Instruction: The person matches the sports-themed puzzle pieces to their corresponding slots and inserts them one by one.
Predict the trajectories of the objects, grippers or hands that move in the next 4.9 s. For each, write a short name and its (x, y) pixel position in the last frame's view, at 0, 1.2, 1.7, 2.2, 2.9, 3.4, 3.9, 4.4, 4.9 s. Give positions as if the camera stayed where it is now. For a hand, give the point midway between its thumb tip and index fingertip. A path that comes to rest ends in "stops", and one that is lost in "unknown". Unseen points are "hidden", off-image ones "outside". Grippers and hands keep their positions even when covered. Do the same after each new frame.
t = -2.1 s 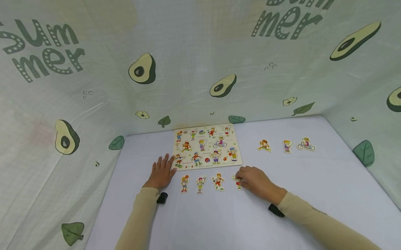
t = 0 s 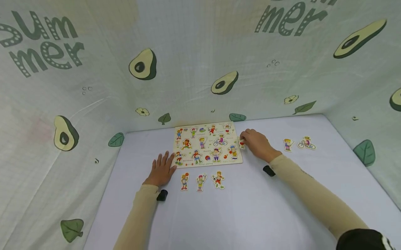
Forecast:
puzzle piece of child in red shorts: (242, 143) (229, 129) stops
right hand: (245, 142) (231, 129) (229, 128) (228, 128) (244, 134) (265, 143) (269, 145) (268, 144) (265, 144)

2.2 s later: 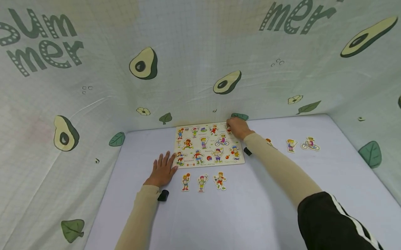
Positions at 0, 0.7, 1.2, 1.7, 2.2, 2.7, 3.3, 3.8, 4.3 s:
running child puzzle piece: (269, 142) (269, 142) (269, 142) (268, 144) (268, 144) (265, 146) (247, 142) (223, 145) (204, 144)
right hand: (230, 128) (246, 134) (268, 143) (272, 145) (271, 145) (268, 145) (249, 143) (224, 146) (203, 145)

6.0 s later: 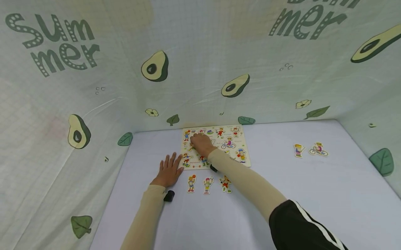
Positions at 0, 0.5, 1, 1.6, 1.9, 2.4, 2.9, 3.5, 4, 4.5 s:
puzzle piece of blond child in purple: (299, 150) (299, 150) (299, 150) (299, 150) (299, 150) (299, 150) (298, 150) (300, 150) (282, 151) (260, 150)
right hand: (193, 145) (197, 145) (216, 147) (251, 148) (270, 149) (294, 150) (302, 151) (303, 151) (284, 150) (261, 150)

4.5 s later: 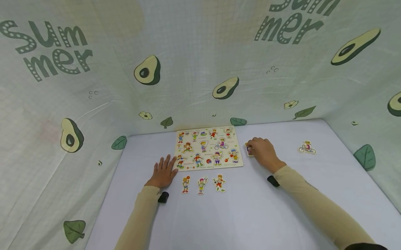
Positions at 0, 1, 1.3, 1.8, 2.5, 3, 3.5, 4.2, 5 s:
puzzle piece of blond child in purple: (251, 149) (222, 146) (215, 146) (208, 145) (203, 146) stops
right hand: (252, 150) (221, 146) (214, 146) (207, 145) (203, 146) (203, 146) (215, 146) (251, 148) (295, 148)

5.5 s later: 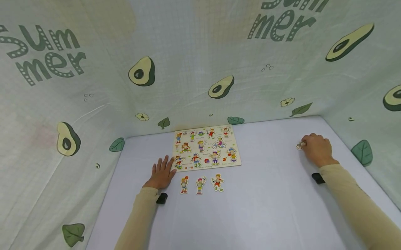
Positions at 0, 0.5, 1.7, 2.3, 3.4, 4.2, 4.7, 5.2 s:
cyclist puzzle piece: (303, 144) (303, 144) (265, 143) (242, 142) (219, 144) stops
right hand: (308, 144) (308, 145) (268, 142) (243, 141) (219, 144) stops

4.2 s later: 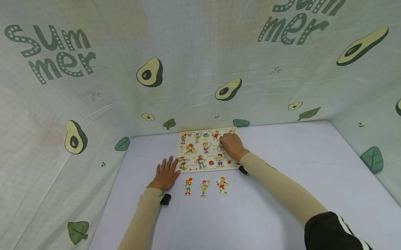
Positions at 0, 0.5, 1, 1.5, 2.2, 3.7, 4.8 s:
soccer player puzzle piece: (222, 185) (222, 185) (222, 185) (222, 185) (222, 185) (223, 183) (230, 166)
right hand: (223, 146) (223, 146) (224, 146) (227, 157) (225, 183) (224, 182) (232, 166)

